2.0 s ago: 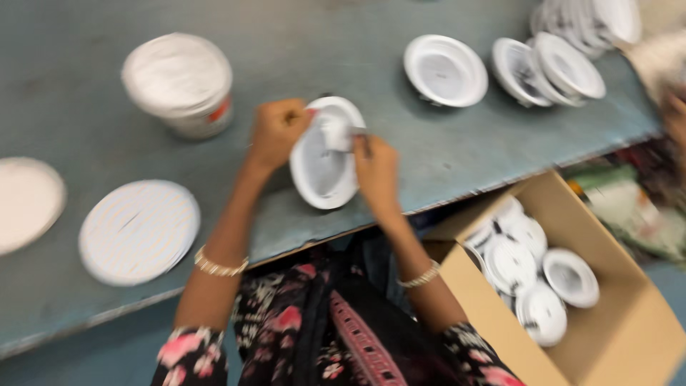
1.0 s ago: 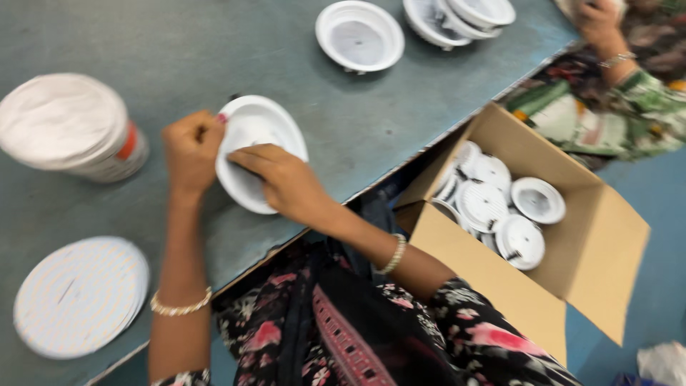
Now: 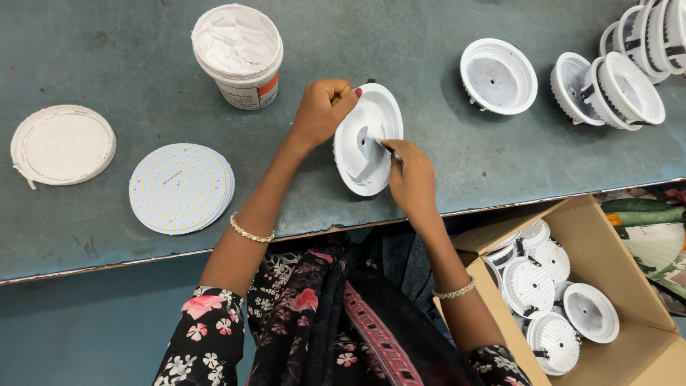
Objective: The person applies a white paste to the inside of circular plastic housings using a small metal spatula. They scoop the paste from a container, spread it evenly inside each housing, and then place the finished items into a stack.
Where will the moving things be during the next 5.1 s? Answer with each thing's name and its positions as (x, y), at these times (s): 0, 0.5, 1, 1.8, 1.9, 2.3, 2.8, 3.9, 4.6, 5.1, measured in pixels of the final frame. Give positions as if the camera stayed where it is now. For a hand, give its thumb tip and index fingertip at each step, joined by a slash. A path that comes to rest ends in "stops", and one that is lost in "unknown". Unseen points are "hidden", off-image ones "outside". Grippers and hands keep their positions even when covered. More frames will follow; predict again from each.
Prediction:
small metal spatula: (390, 151) (361, 169) (381, 152) (392, 161) (409, 146) (384, 111) (362, 179) (366, 153) (385, 168) (378, 176)
right hand: (398, 161)/(386, 144) (358, 174)/(361, 167) (388, 160)/(377, 142) (393, 163)/(390, 150) (401, 149)/(400, 138) (376, 117)/(377, 108) (382, 200)/(356, 184) (380, 165)/(365, 148) (389, 177)/(380, 159) (375, 180)/(377, 167)

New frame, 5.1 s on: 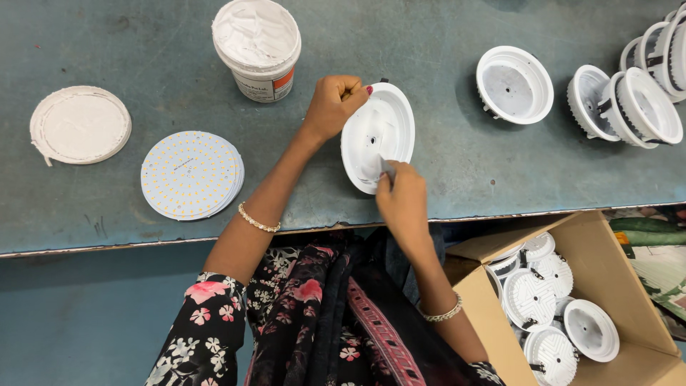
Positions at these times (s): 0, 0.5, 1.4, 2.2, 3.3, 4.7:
small metal spatula: (388, 169) (381, 127) (395, 111) (395, 141) (420, 160) (331, 187)
white round plastic housing: (377, 138) (377, 139) (377, 142) (379, 139) (376, 152) (376, 152)
round LED circuit board: (191, 174) (191, 174) (191, 174) (191, 174) (191, 174) (336, 185)
left hand: (368, 90)/(346, 106) (369, 89)/(347, 104) (371, 87)/(346, 102) (372, 86)/(345, 101) (328, 107)/(303, 103) (289, 184)/(340, 141)
right hand: (385, 173)/(387, 161) (375, 132)/(374, 125) (390, 116)/(392, 109) (396, 157)/(395, 138) (433, 158)/(422, 151) (350, 225)/(329, 195)

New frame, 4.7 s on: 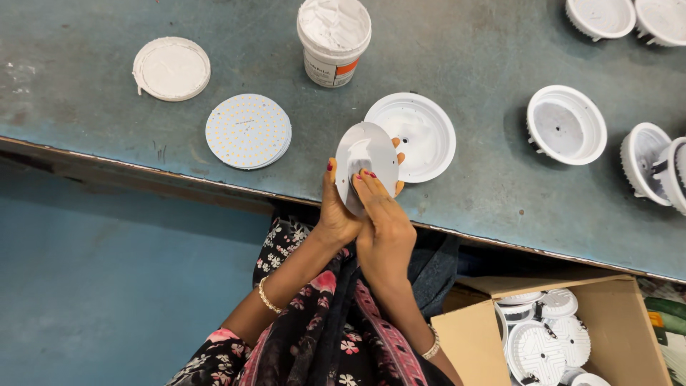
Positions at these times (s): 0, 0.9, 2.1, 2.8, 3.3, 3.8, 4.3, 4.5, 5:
small metal spatula: (361, 172) (352, 22) (356, 23) (345, 24) (332, 27) (364, 6) (387, 20) (389, 18) (368, 97)
round LED circuit board: (367, 167) (330, 161) (329, 159) (332, 159) (332, 161) (332, 155) (329, 125) (326, 118) (328, 126)
left hand: (326, 161)/(377, 140) (288, 154)/(335, 126) (287, 153)/(339, 125) (291, 152)/(339, 126) (292, 153)/(341, 127) (290, 145)/(340, 120) (285, 115)/(334, 93) (282, 108)/(330, 86) (282, 122)/(328, 92)
right hand: (371, 212)/(358, 177) (369, 13)/(349, 7) (360, 25)/(363, 6) (359, 23)/(353, 7) (346, 19)/(328, 17) (371, 5)/outside (395, 19)/(391, 10) (397, 21)/(388, 6) (382, 117)/(378, 90)

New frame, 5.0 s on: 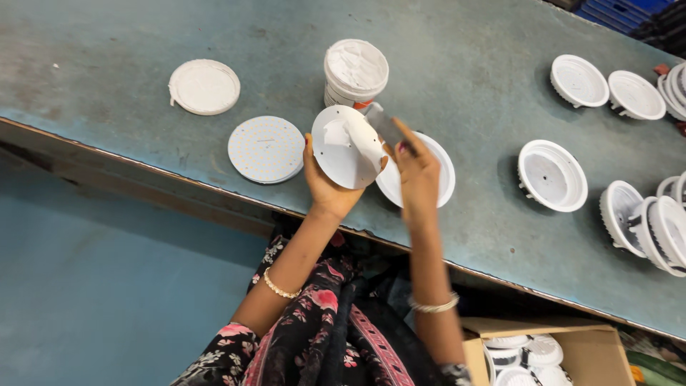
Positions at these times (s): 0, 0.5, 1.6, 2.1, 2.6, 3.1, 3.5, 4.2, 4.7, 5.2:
small metal spatula: (386, 127) (366, 163) (428, 170) (425, 183) (404, 211) (416, 199) (402, 187) (416, 197) (420, 204) (409, 191)
round LED circuit board: (347, 147) (354, 162) (397, 174) (395, 179) (388, 180) (389, 180) (386, 179) (389, 175) (398, 173) (382, 178)
left hand: (304, 138)/(349, 117) (322, 161)/(358, 135) (388, 189)/(400, 144) (389, 172)/(401, 151) (369, 148)/(401, 154) (362, 144)/(405, 153) (363, 158)/(391, 152) (367, 165)/(395, 151) (398, 182)/(394, 136) (361, 173)/(389, 156)
right hand: (397, 146)/(396, 122) (367, 190)/(368, 165) (418, 169)/(419, 155) (416, 180)/(418, 160) (402, 209)/(398, 194) (425, 206)/(420, 190) (409, 193)/(405, 177) (413, 197)/(410, 185) (412, 204)/(413, 200) (406, 193)/(403, 178)

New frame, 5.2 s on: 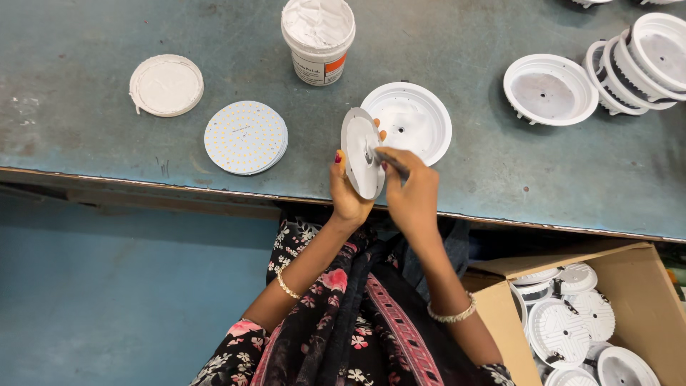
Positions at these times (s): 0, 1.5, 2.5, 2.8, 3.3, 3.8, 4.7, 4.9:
small metal spatula: (390, 162) (378, 176) (394, 137) (374, 178) (381, 181) (408, 193) (406, 206) (415, 203)
round LED circuit board: (362, 153) (359, 158) (379, 167) (379, 167) (380, 168) (377, 163) (367, 167) (370, 166)
left hand: (335, 155)/(366, 127) (320, 135)/(369, 125) (347, 143)/(383, 137) (347, 139)/(388, 136) (351, 140)/(390, 137) (336, 134)/(389, 127) (328, 138)/(378, 129) (329, 135)/(378, 127)
right hand: (388, 165)/(381, 149) (393, 181)/(372, 162) (401, 149)/(388, 130) (386, 187)/(369, 161) (390, 186)/(374, 163) (417, 199)/(405, 184) (421, 213)/(401, 193) (441, 216)/(422, 199)

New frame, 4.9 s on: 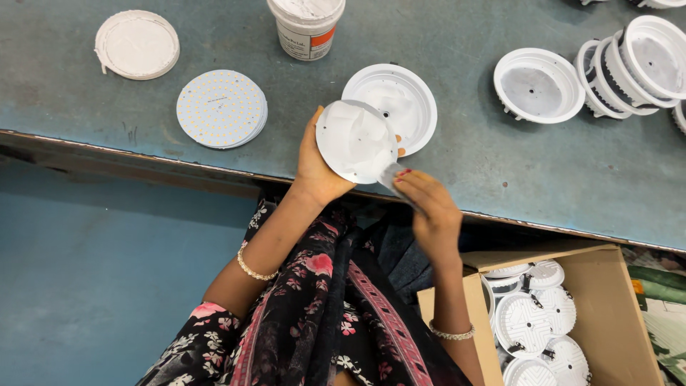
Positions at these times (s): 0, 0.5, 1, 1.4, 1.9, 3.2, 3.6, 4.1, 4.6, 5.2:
small metal spatula: (399, 183) (542, 159) (543, 160) (526, 155) (519, 162) (500, 137) (497, 136) (462, 50) outside outside
white round plastic housing: (389, 110) (389, 110) (394, 105) (411, 77) outside hidden hidden hidden outside outside
round LED circuit board: (356, 142) (383, 95) (384, 104) (404, 78) outside hidden hidden hidden outside outside
white round plastic housing: (538, 86) (538, 86) (538, 86) (538, 86) (538, 86) (460, 77) (382, 115) (363, 106) (346, 85) (330, 80)
left hand: (315, 106)/(367, 101) (395, 126)/(397, 73) (348, 110)/(334, 63) (349, 77)/(341, 62) outside (407, 72)/(411, 60) (324, 111)/(309, 116) (332, 87)/(334, 80) (368, 65)/(372, 64) (367, 66)/(369, 65)
right hand: (423, 197)/(406, 178) (542, 160)/(547, 152) (538, 161)/(545, 153) (525, 158)/(530, 149) (519, 165)/(520, 157) (500, 144)/(504, 135) (498, 142)/(500, 134) (470, 60)/(470, 48) outside outside

